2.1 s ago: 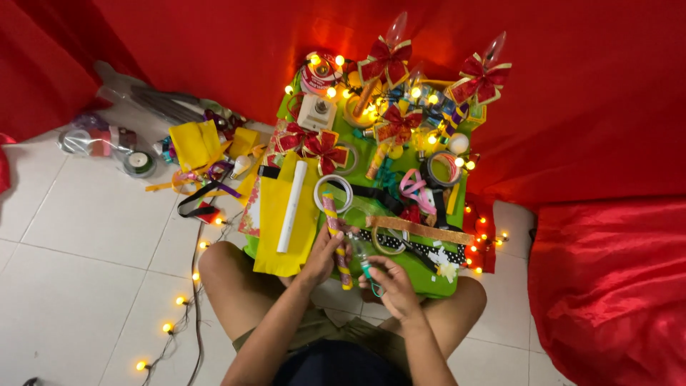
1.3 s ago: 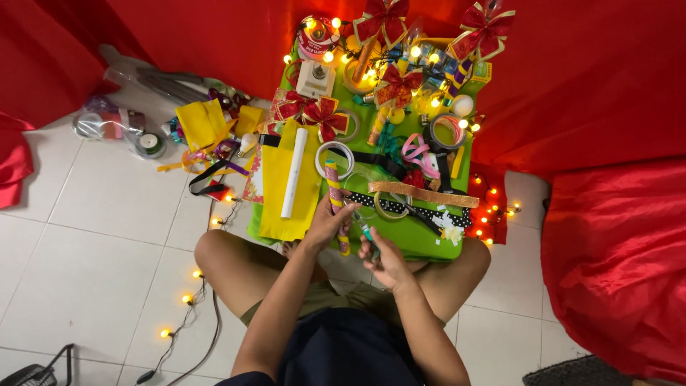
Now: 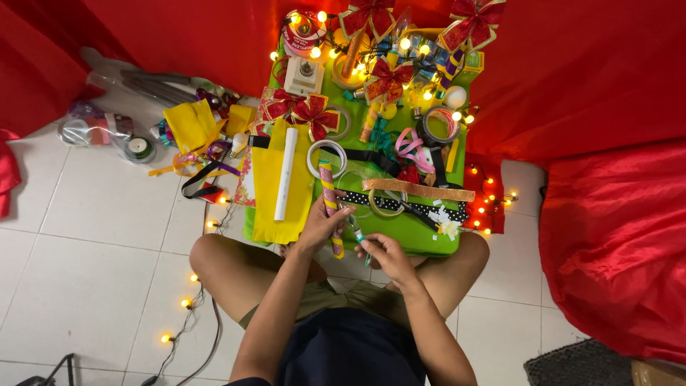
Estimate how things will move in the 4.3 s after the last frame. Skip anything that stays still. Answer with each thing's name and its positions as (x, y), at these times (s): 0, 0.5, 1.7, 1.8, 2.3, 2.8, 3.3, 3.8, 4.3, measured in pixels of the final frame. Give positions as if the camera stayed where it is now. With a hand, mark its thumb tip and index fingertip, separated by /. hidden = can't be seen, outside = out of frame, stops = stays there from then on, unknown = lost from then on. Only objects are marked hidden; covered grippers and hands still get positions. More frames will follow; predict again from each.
pink and yellow striped tube: (331, 210) (328, 207) (334, 229) (338, 241) (339, 260) (341, 263) (353, 254) (359, 238) (355, 237)
clear candle light bulb: (352, 222) (348, 215) (368, 246) (389, 237) (408, 237) (404, 236) (406, 218) (407, 182) (408, 192)
small teal socket cap: (361, 240) (390, 213) hidden hidden hidden hidden hidden hidden hidden
left hand: (348, 211)/(342, 196) (339, 200)/(338, 192) (355, 252)/(350, 232) (344, 255)/(347, 242) (341, 270)/(343, 256) (345, 270)/(346, 256) (360, 261)/(364, 250) (364, 226)/(376, 227) (365, 225)/(376, 223)
right hand: (364, 243)/(360, 242) (390, 222)/(392, 214) (359, 256)/(365, 228) (386, 246)/(389, 216) (408, 243)/(421, 218) (402, 245)/(412, 220) (396, 224)/(409, 192) (405, 178)/(404, 168) (410, 170)/(421, 187)

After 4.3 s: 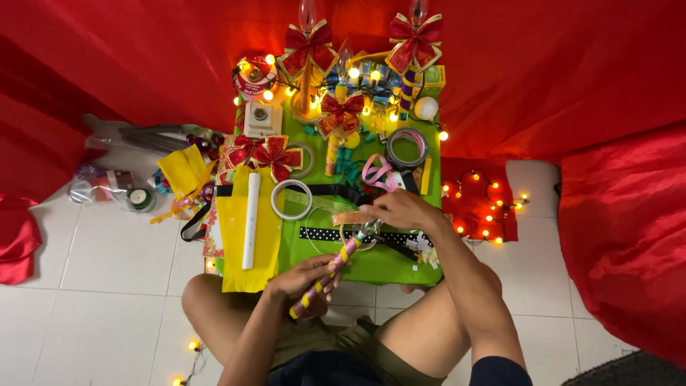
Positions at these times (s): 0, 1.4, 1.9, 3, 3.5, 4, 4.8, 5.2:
pink and yellow striped tube: (324, 279) (328, 275) (328, 273) (338, 282) (338, 292) (332, 300) stops
clear candle light bulb: (370, 228) (375, 224) (374, 213) (373, 218) (367, 223) (359, 233) (354, 238) (353, 239)
left hand: (332, 266)/(348, 261) (336, 265)/(352, 259) (335, 264)/(351, 258) (344, 276)/(353, 254) (348, 253)/(358, 242) (342, 258)/(354, 244) (338, 261)/(348, 262) (339, 262)/(346, 260)
right hand: (368, 207)/(386, 221) (374, 208)/(385, 221) (373, 217)/(368, 194) (371, 227)/(360, 202) (361, 231)/(354, 206) (364, 227)/(350, 212) (354, 246)/(343, 229) (352, 247)/(344, 230)

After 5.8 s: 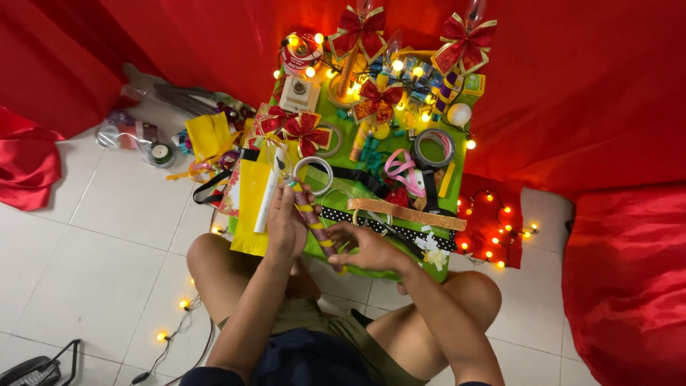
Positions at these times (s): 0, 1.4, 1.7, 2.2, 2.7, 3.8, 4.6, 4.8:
pink and yellow striped tube: (315, 225) (397, 164) (402, 160) (395, 168) (337, 201) (343, 204) (344, 210) (344, 210)
clear candle light bulb: (283, 164) (420, 71) (423, 69) (407, 75) (313, 136) (331, 146) stops
red bow with gold trim: (308, 132) (308, 132) (308, 125) (301, 119) (265, 165) (327, 232) (349, 193) (338, 198)
left hand: (286, 186)/(296, 179) (302, 153)/(293, 142) (305, 133)/(300, 129) (288, 126)/(284, 118) (255, 170)/(269, 160) (297, 216)/(299, 207) (290, 212)/(282, 200) (319, 223)/(316, 207)
right hand: (332, 262)/(326, 233) (391, 197)/(388, 175) (395, 191)/(392, 171) (391, 197)/(388, 179) (343, 227)/(347, 214) (354, 223)/(354, 204) (375, 201)/(378, 201) (358, 212)/(365, 210)

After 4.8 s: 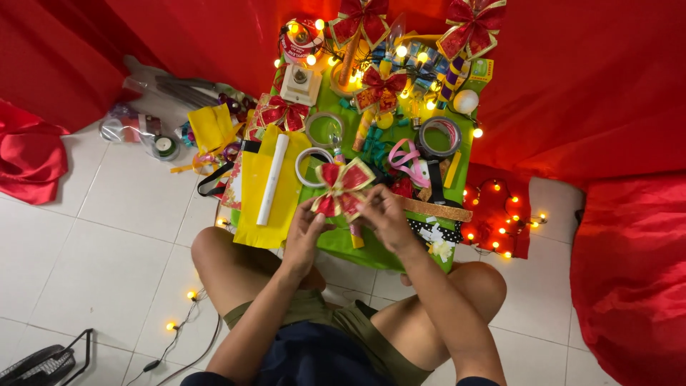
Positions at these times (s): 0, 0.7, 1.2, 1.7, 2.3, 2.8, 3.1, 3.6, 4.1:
red bow with gold trim: (342, 190) (332, 212) (333, 216) (316, 199) (325, 209) (322, 208) (316, 210) (306, 229) (302, 222)
left hand: (323, 216)/(320, 199) (329, 221)/(326, 206) (328, 221)/(327, 212) (307, 206)/(302, 200) (317, 210)/(314, 206) (312, 210)/(309, 205) (302, 212)/(301, 208) (301, 226)/(291, 214) (335, 280)/(339, 267)
right hand: (363, 204)/(370, 202) (344, 218)/(342, 213) (341, 221)/(342, 219) (394, 206)/(392, 202) (452, 254)/(453, 252) (423, 274)/(441, 253) (426, 273)/(442, 255) (395, 246)/(396, 237) (378, 240)/(376, 231)

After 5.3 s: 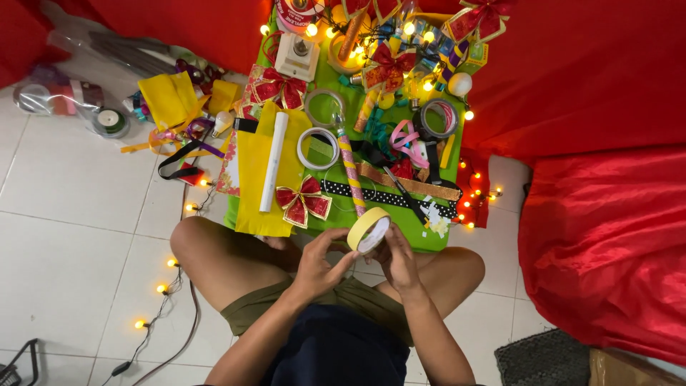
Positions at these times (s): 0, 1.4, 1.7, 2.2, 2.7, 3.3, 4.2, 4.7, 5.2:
pale yellow tape roll: (369, 231) (364, 244) (375, 232) (375, 231) (374, 232) stops
left hand: (357, 254)/(352, 229) (351, 249)/(347, 219) (361, 250)/(359, 238) (363, 242)/(361, 237) (361, 240)/(361, 237) (360, 240)/(358, 241) (358, 243)/(357, 243) (357, 239)/(355, 242) (351, 242)/(348, 238)
right hand: (391, 231)/(377, 223) (370, 266)/(373, 246) (377, 252)/(380, 237) (370, 248)/(376, 236) (370, 251)/(375, 235) (368, 252)/(374, 236) (366, 250)/(371, 235) stops

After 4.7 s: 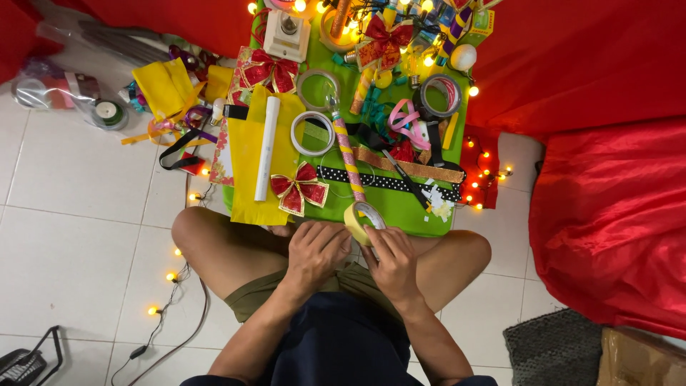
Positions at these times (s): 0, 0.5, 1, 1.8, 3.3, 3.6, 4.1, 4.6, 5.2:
pale yellow tape roll: (364, 222) (364, 222) (361, 223) (362, 224) (370, 236) (352, 211) (345, 180) (346, 178) (357, 187)
black craft knife: (407, 180) (407, 180) (407, 180) (407, 180) (407, 180) (402, 174) (417, 194) (378, 219) (376, 221)
left hand: (352, 229)/(349, 232) (346, 232)/(343, 228) (346, 227)/(347, 228) (345, 227)/(348, 226) (361, 252)/(363, 243) (353, 228)/(359, 226) (329, 187)/(351, 197) (329, 198)/(359, 193) (353, 214)/(356, 220)
right hand: (360, 241)/(364, 224) (361, 239)/(364, 222) (358, 240)/(360, 224) (359, 241)/(360, 225) (403, 217)/(404, 194) (406, 191)/(410, 179) (414, 204)/(410, 191) (386, 225)/(379, 219) (382, 227)/(374, 222)

